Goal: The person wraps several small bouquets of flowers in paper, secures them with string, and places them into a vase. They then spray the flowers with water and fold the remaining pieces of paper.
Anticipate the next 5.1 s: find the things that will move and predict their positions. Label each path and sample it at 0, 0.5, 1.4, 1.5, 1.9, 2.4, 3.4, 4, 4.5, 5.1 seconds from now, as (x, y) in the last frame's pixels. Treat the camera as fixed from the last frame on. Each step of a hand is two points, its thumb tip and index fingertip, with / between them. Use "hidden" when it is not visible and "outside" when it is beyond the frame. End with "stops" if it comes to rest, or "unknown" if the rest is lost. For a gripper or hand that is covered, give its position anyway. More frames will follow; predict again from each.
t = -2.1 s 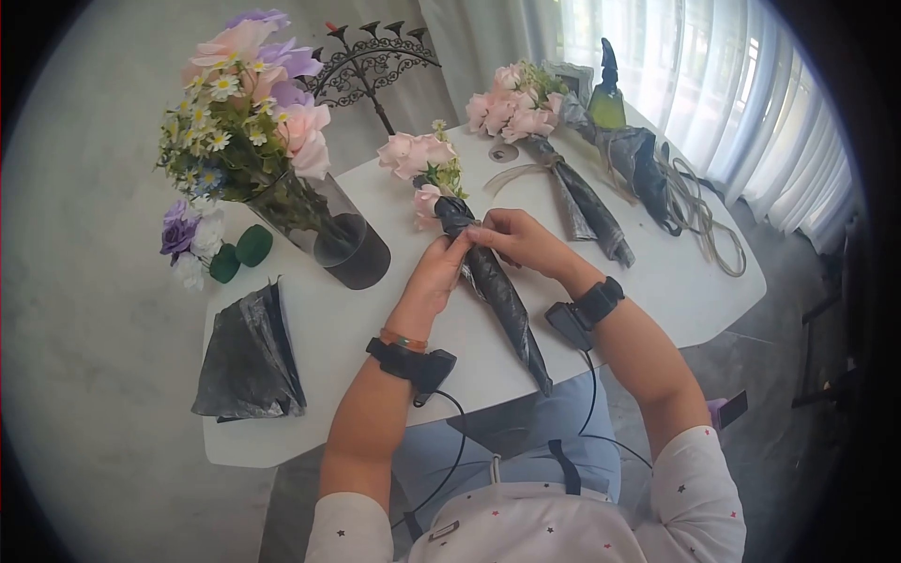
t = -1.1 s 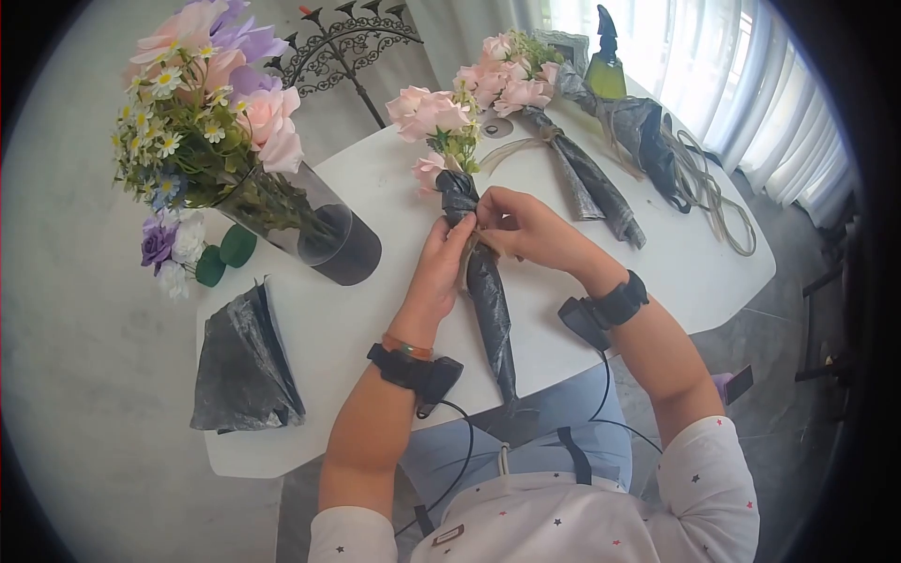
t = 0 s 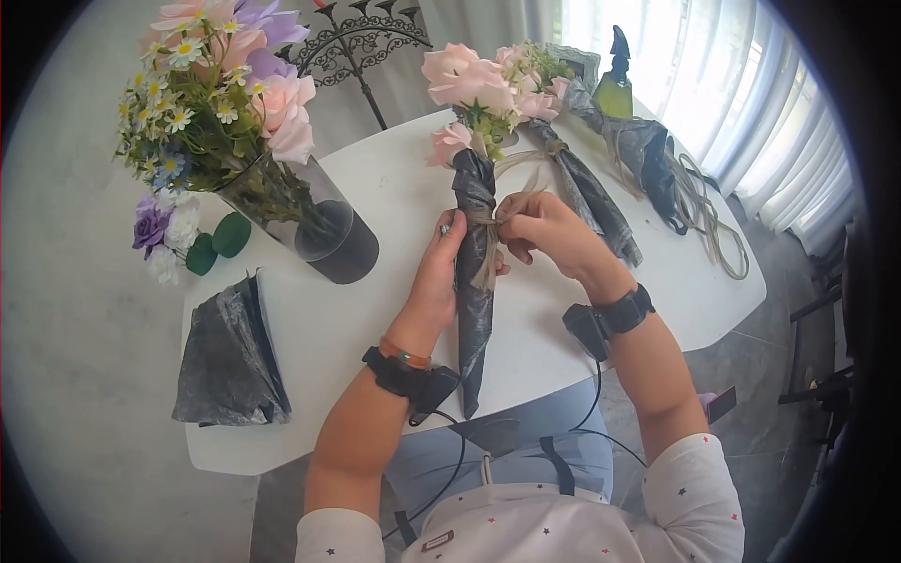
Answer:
pink rose stem: (462, 104) (448, 90) (369, 58) (365, 56) outside (357, 19) hidden hidden (607, 33) hidden
black wrapping paper sheet: (474, 274) (473, 272) (548, 145) (529, 135) (511, 182) (529, 115) (317, 123) (397, 188) (531, 196) (425, 137)
beige string: (487, 222) (497, 222) (565, 138) (566, 150) (585, 114) (531, 210) (469, 212) (487, 150) (492, 308) (482, 254)
white daisy sprig: (490, 120) (493, 88) (394, 30) (376, 8) outside outside hidden hidden hidden hidden
left hand: (456, 214)/(481, 217) (449, 203)/(495, 213) (502, 110)/(515, 114) (495, 110)/(500, 111) (466, 99)/(496, 101) (555, 124)/(536, 101) (197, 142)/(221, 80) (405, 155)/(357, 81) (563, 191)/(538, 151) (308, 103)/(372, 68)
right hand: (505, 227)/(498, 233) (516, 208)/(510, 204) (541, 195)/(543, 224) (548, 193)/(551, 227) (674, 125)/(659, 137) (519, 229)/(499, 255) (605, 238)/(567, 249) (605, 142)/(590, 133) (548, 241)/(504, 206) (513, 278)/(510, 300)

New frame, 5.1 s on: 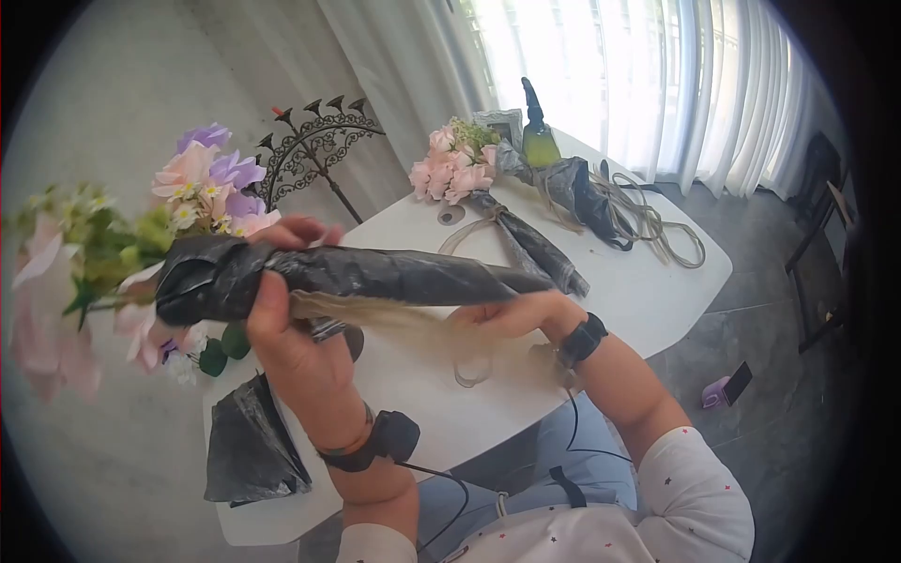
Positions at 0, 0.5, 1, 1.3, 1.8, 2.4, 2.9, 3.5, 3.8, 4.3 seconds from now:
pink rose stem: (85, 310) (101, 521) (93, 486) (89, 463) (86, 424) (63, 339) (153, 105) (218, 83) (191, 72) (276, 42)
black wrapping paper sheet: (331, 276) (226, 366) (229, 378) (227, 384) (240, 362) (239, 300) (290, 256) (317, 236) (312, 236) (315, 226)
beige string: (422, 327) (444, 282) (592, 147) (643, 162) (578, 252) stops
white daisy sprig: (92, 232) hidden hidden hidden (52, 340) (78, 285) (117, 180) (202, 67) (243, 47) hidden
blue daisy sprig: hidden hidden hidden hidden hidden (68, 337) (71, 133) (129, 79) (164, 55) (226, 24)
left hand: (267, 277)/(298, 237) (142, 421)/(140, 366) (140, 435)/(141, 371) (142, 436)/(144, 371) (222, 368)/(212, 317) (263, 298)/(230, 263) (266, 273)/(252, 240) (276, 266)/(276, 236) (260, 272)/(254, 247) (258, 279)/(251, 248)
right hand: (454, 338)/(460, 356) (462, 258)/(451, 262) (623, 93)/(609, 89) (669, 126)/(669, 123) (548, 214)/(524, 176) (307, 318)/(279, 266) (313, 278)/(297, 259) (329, 224)/(304, 233) (336, 211)/(331, 211) (339, 202)/(346, 177)

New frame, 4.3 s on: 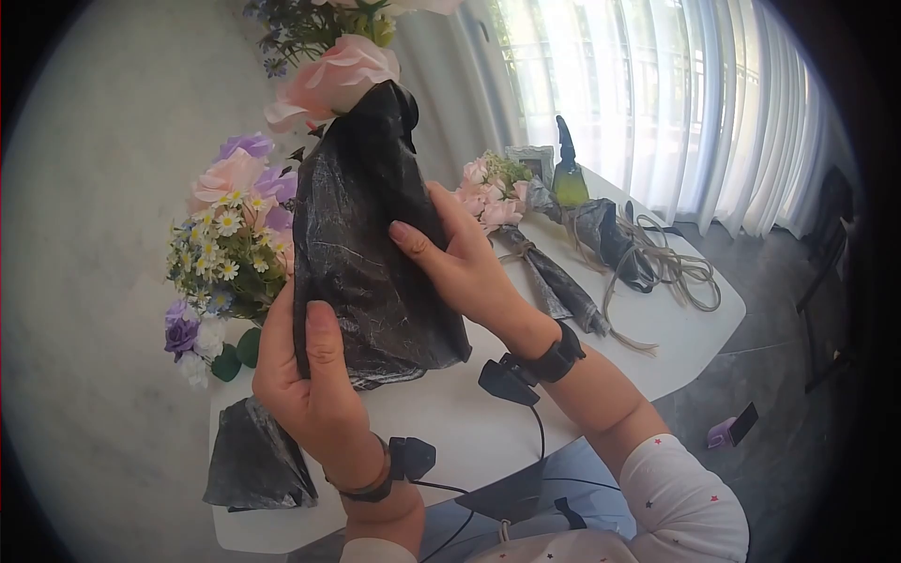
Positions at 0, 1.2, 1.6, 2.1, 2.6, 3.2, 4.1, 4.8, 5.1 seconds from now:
pink rose stem: (345, 63) (356, 76) (305, 78) (389, 38) (394, 44) (473, 45) (557, 28) (606, 25) hidden
black wrapping paper sheet: (369, 253) (352, 278) (350, 276) (341, 244) (320, 256) (330, 256) (301, 257) (419, 345) (318, 423)
white daisy sprig: hidden hidden (277, 57) (428, 45) (426, 72) (467, 60) (575, 56) hidden hidden
blue daisy sprig: (296, 35) (246, 57) hidden hidden hidden hidden hidden hidden hidden
left hand: (314, 301)/(304, 268) (311, 290)/(310, 285) (300, 307)/(296, 298) (276, 321)/(268, 293) (261, 302)/(273, 311) (260, 317)/(274, 330) (216, 373)/(210, 338) (331, 358)/(340, 362) (236, 412)/(250, 413)
right hand: (392, 231)/(398, 206) (385, 244)/(385, 221) (387, 237)/(396, 223) (439, 188)/(424, 183) (430, 192)/(439, 166) (473, 155)/(484, 145) (557, 118)/(555, 120) (612, 112)/(592, 105) (612, 126)/(597, 107)

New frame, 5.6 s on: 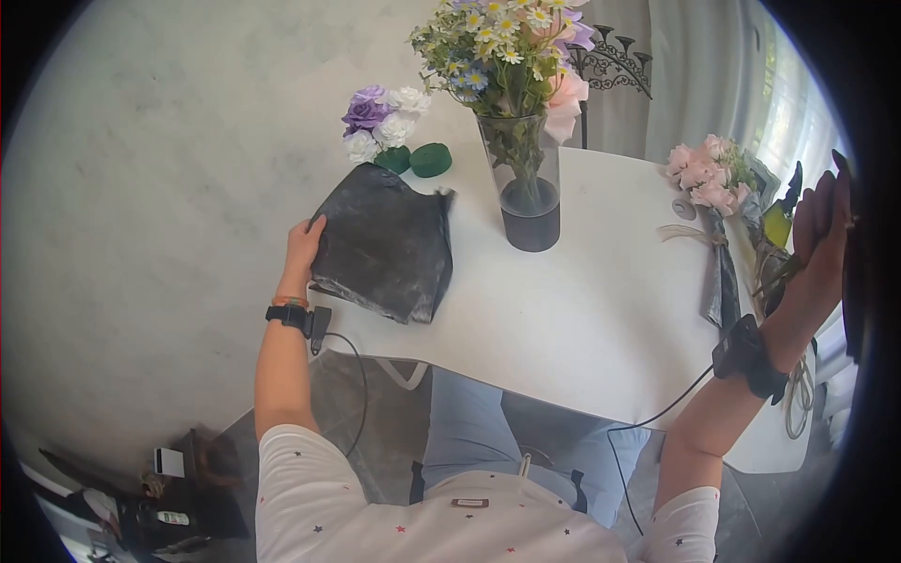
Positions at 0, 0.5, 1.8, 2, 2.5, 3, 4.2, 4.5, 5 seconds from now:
pink rose stem: hidden hidden hidden hidden outside (762, 62) outside outside outside
white daisy sprig: hidden hidden hidden (778, 84) (737, 37) hidden hidden hidden outside
blue daisy sprig: hidden hidden hidden hidden (711, 14) (761, 95) outside outside outside
left hand: (324, 217)/(327, 228) (354, 253)/(329, 224) (746, 214)/(750, 225) (732, 217)/(738, 227) (670, 142)/(678, 165) (688, 175)/(686, 187) (501, 83)/(524, 101) (456, 74)/(480, 92) (437, 74)/(462, 87)

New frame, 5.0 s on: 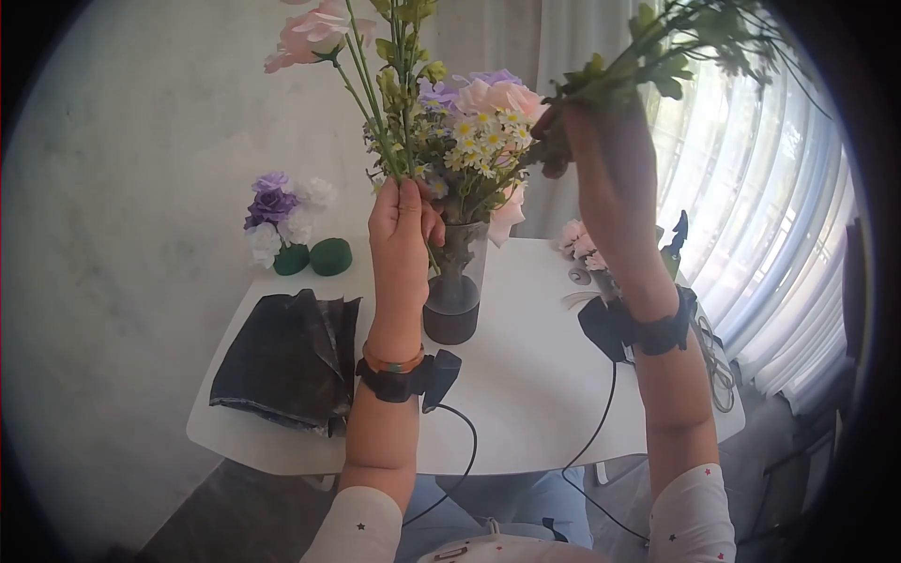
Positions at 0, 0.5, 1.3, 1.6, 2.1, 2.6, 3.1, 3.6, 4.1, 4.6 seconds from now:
pink rose stem: (349, 70) (333, 84) (306, 101) (320, 99) (340, 82) (347, 80) (390, 50) (534, 58) (520, 64) (452, 81)
white daisy sprig: (641, 70) (489, 42) (439, 81) (459, 116) (424, 153) (425, 164) (448, 175) (394, 162) stops
blue daisy sprig: (405, 63) (389, 77) (354, 91) (366, 90) (388, 74) (393, 73) (434, 47) (596, 57) (637, 86) (633, 79)
left hand: (410, 180)/(431, 196) (403, 177)/(425, 192) (376, 183)/(399, 196) (384, 183)/(406, 197) (399, 180)/(420, 193) (408, 182)/(424, 189) (408, 184)/(425, 194) (480, 203)/(496, 221) (480, 197)/(496, 218) (434, 188)/(444, 203)
right hand: (572, 111)/(575, 95) (466, 96)/(480, 84) (438, 178)/(454, 174) (455, 193)/(466, 192) (450, 191)/(463, 186) (452, 200)/(452, 178) (476, 203)/(470, 187) (534, 132)/(507, 145) (604, 140)/(573, 122) (571, 135)/(553, 129)

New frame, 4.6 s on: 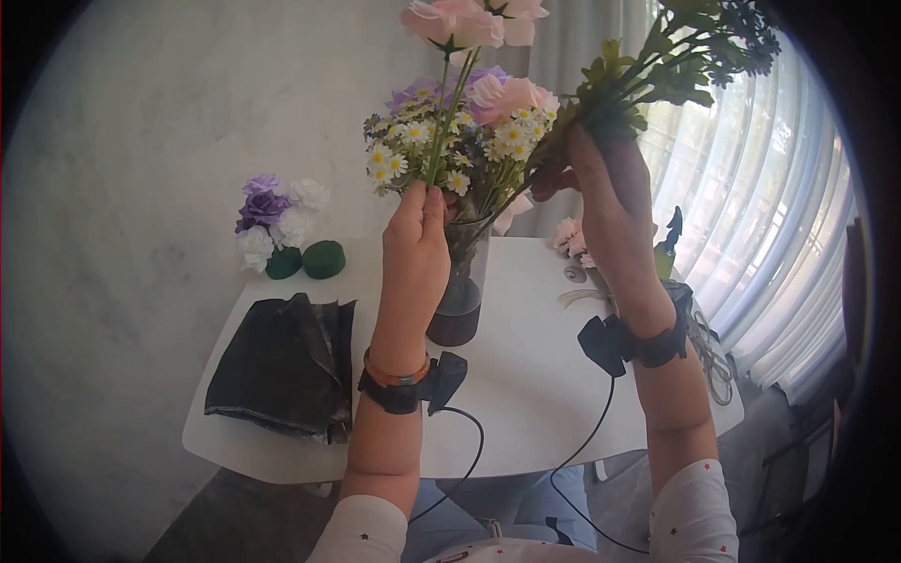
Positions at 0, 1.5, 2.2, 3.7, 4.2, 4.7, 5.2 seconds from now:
pink rose stem: (453, 77) (390, 67) (368, 72) (695, 151) (693, 120) (659, 51) (496, 91)
blue daisy sprig: (641, 77) (461, 114) (461, 134) (447, 117) stops
left hand: (435, 187)/(444, 202) (405, 181)/(420, 186) (395, 177)/(409, 184) (475, 209)/(423, 174) (454, 201)/(438, 182) (446, 206)/(417, 179) (424, 200)/(410, 184)
right hand: (579, 132)/(559, 126) (462, 190)/(480, 188) (472, 187)/(488, 197) (581, 175)/(577, 172) (610, 152)/(599, 149) (589, 80)/(578, 85) (464, 205)/(475, 214)

